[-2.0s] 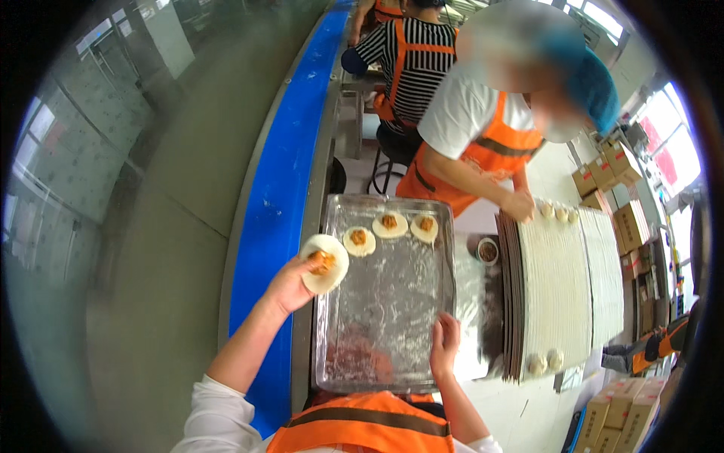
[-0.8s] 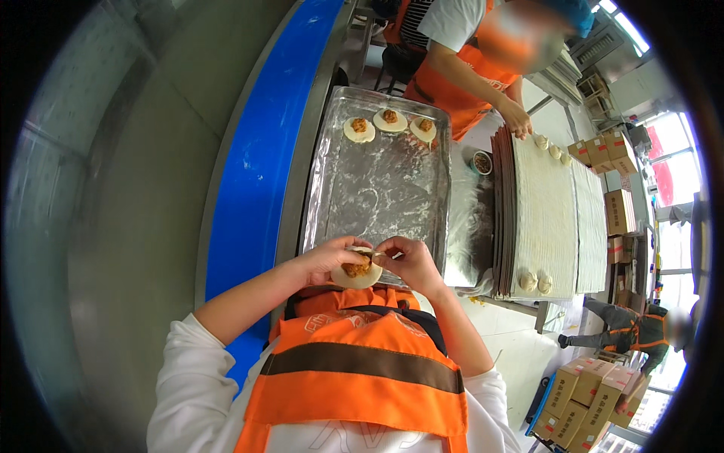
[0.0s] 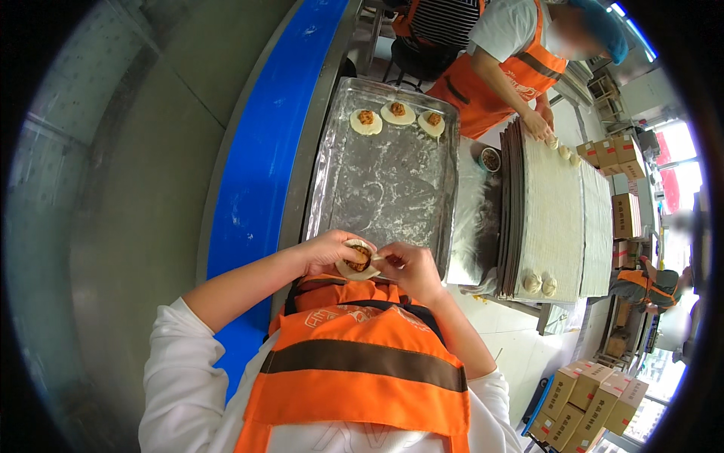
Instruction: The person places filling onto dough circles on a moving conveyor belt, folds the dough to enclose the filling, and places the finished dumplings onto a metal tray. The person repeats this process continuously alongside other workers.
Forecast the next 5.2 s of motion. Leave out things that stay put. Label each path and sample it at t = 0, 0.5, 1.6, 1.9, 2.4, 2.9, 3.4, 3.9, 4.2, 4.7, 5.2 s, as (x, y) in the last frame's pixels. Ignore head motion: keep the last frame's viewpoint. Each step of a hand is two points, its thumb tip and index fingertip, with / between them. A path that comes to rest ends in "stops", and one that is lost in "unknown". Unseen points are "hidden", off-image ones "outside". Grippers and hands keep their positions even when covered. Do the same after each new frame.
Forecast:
dough wrapper pleated into a bun: (358, 259) (362, 260) (363, 242) (362, 250) (366, 234) (371, 233) (373, 247) (372, 258) (373, 263) (373, 259) (380, 264)
left hand: (364, 261)/(374, 253) (356, 270)/(368, 264) (371, 238)/(384, 231) (367, 249)/(383, 243) (370, 203)/(390, 220) (352, 200)/(390, 221) (363, 200)/(389, 238) (372, 206)/(394, 254) (382, 205)/(403, 262) (369, 206)/(399, 238) (390, 215)/(412, 248)
right hand: (379, 265)/(380, 257) (374, 263)/(376, 252) (379, 250)/(384, 243) (377, 255)/(382, 245) (381, 243)/(387, 234) (382, 244)/(385, 235) (382, 246)/(384, 232) (391, 259)/(388, 251) (392, 259)/(387, 253) (388, 268)/(380, 255) (395, 273)/(387, 258)

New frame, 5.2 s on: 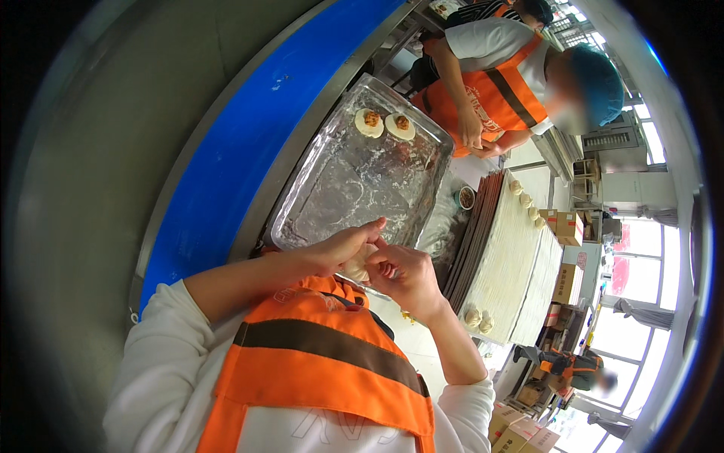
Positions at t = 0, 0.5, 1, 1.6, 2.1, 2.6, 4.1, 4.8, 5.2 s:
dough wrapper pleated into a bun: (358, 264) (383, 254) (419, 262) (396, 257) (428, 232) (469, 250) (490, 331) (496, 331) (496, 331)
left hand: (381, 221)/(388, 257) (384, 212)/(401, 241) (419, 227)/(428, 254) (391, 224)/(412, 245) (425, 204)/(441, 223) (460, 225)/(473, 245) (484, 254)/(481, 267) (375, 166)/(376, 177) (282, 76)/(280, 82)
right hand: (372, 276)/(370, 260) (391, 262)/(396, 249) (431, 272)/(435, 266) (458, 203)/(459, 204) (476, 203)/(472, 203) (482, 257)/(487, 253) (490, 332)/(493, 330) (496, 300)/(502, 296) (404, 277)/(410, 272)

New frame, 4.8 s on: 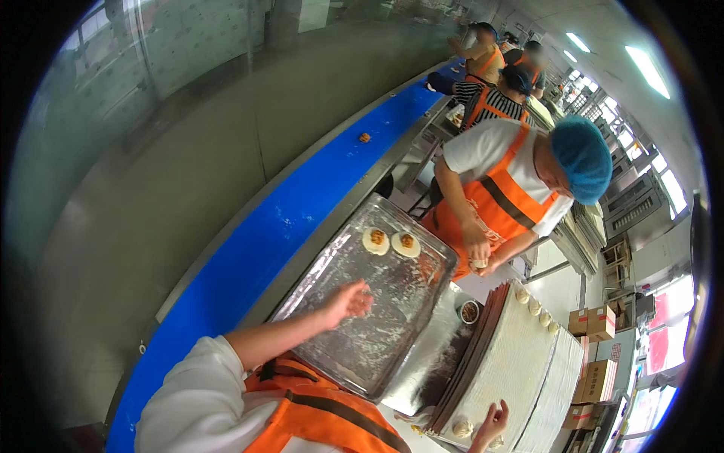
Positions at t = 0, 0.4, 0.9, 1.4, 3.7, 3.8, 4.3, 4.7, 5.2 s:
left hand: (361, 280)/(366, 289) (295, 191)/(295, 195) (338, 236)/(338, 236) (322, 284)/(324, 284) (342, 236)/(340, 227) (342, 218)/(342, 216) (338, 250)/(339, 250) (315, 238)/(316, 241) (343, 151)/(341, 157)
right hand: (491, 407)/(499, 403) (393, 383)/(400, 378) (401, 369)/(403, 375) (400, 363)/(404, 371) (402, 367)/(396, 373) (401, 363)/(394, 369) (402, 364)/(395, 370) (414, 376)/(401, 378) (407, 360)/(400, 365)

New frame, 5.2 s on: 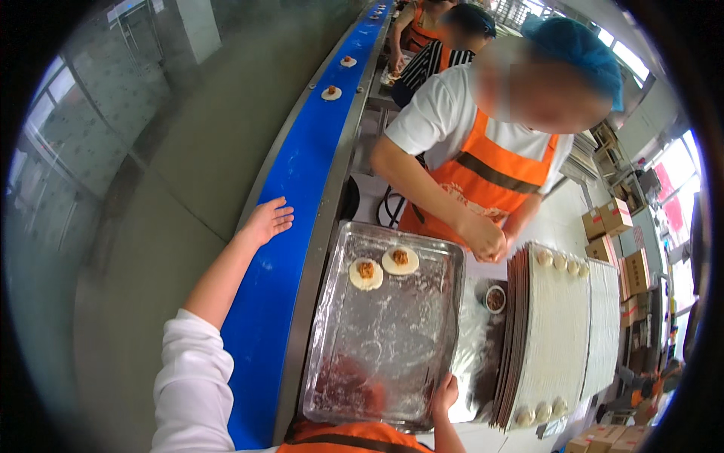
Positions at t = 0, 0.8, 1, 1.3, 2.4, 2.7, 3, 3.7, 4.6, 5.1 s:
left hand: (282, 198)/(285, 202) (302, 129)/(296, 139) (309, 172)/(303, 169) (351, 307)/(335, 293) outside outside outside outside outside outside
right hand: (450, 374)/(446, 379) (448, 388)/(445, 391) (441, 394)/(449, 390) (441, 384)/(451, 379) (420, 337)/(423, 343) (421, 342)/(425, 349) (421, 344)/(426, 347) (415, 349)/(420, 348) (386, 446)/(388, 442) outside

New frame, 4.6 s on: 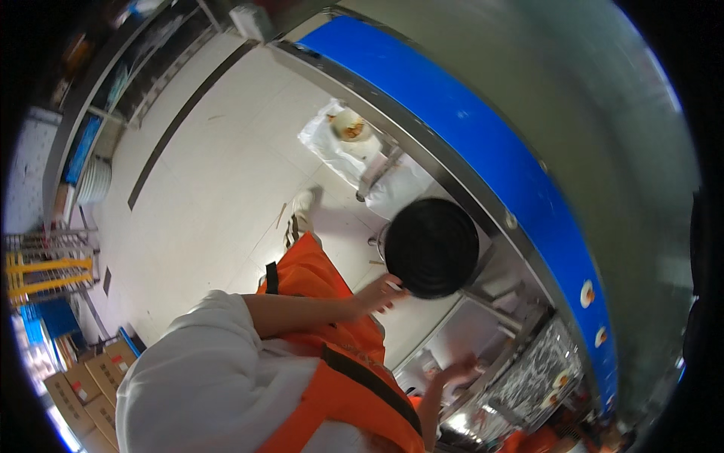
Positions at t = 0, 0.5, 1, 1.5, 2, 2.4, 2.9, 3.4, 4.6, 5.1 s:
cream bowl with filling: (351, 126) (351, 126) (351, 126) (357, 132) (340, 127) (332, 124) (335, 124) (320, 106) hidden hidden
dough circle with filling: (587, 294) (587, 294) (587, 294) (587, 294) (587, 294) (587, 294) (587, 294) (587, 294) (390, 66) (403, 56)
left hand: (405, 291)/(395, 283) (258, 122)/(261, 131) (315, 113)/(318, 120) (332, 116)/(336, 123) (340, 112)/(341, 123) (336, 113)/(340, 123) (325, 118)/(329, 119) (330, 123)/(335, 121) (384, 49)/(382, 67) (383, 18)/(385, 31)
right hand: (469, 355)/(467, 356) (328, 161)/(327, 167) (355, 151)/(359, 162) (365, 153)/(365, 157) (362, 139)/(367, 139) (351, 136)/(355, 136) (341, 144)/(343, 148) (331, 147)/(331, 154) (398, 60)/(407, 79) (408, 54)/(407, 62)

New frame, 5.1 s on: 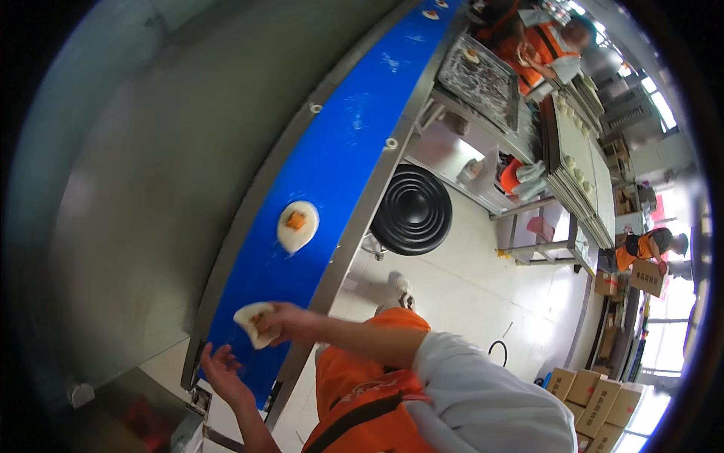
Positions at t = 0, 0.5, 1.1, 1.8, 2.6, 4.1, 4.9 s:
dough circle with filling: (257, 324) (496, 95) (492, 102) stops
dough circle with filling: (297, 225) (297, 225) (243, 285) (275, 234) (471, 85) (467, 90) (467, 90)
dough circle with filling: (431, 15) (431, 15) (431, 15) (431, 15) (431, 15) (497, 88) (495, 87)
left hand: (207, 355)/(212, 341) (237, 294)/(240, 301) (211, 300)/(226, 298) (233, 275)/(235, 264) (473, 80)/(466, 72) (491, 98)/(486, 95) (480, 69)/(474, 64)
right hand: (262, 324)/(254, 314) (488, 96)/(485, 93) (289, 228)/(280, 231) (279, 241)/(269, 232) (528, 124)/(526, 122) (540, 128)/(539, 128) (528, 145)/(526, 149)

